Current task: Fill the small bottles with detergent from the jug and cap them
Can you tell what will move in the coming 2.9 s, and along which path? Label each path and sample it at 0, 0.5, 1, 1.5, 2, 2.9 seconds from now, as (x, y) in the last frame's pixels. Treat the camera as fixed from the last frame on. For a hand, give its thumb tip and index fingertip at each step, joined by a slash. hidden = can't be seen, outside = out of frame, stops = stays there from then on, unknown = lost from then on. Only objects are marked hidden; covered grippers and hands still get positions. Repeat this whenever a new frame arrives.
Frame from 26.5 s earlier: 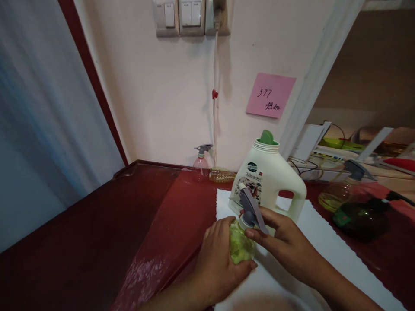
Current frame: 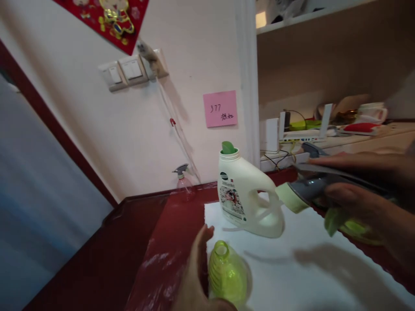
ribbed yellow-green bottle: (228, 275) (228, 274) (234, 279) (233, 277) (230, 276) (221, 285)
gray and green spray head with tube: hidden hidden (259, 236) (230, 249) (225, 244) (227, 243)
left hand: outside/(204, 229) outside/(224, 245) outside/(228, 247) outside/(232, 247) outside/(231, 248) (236, 259)/(228, 246)

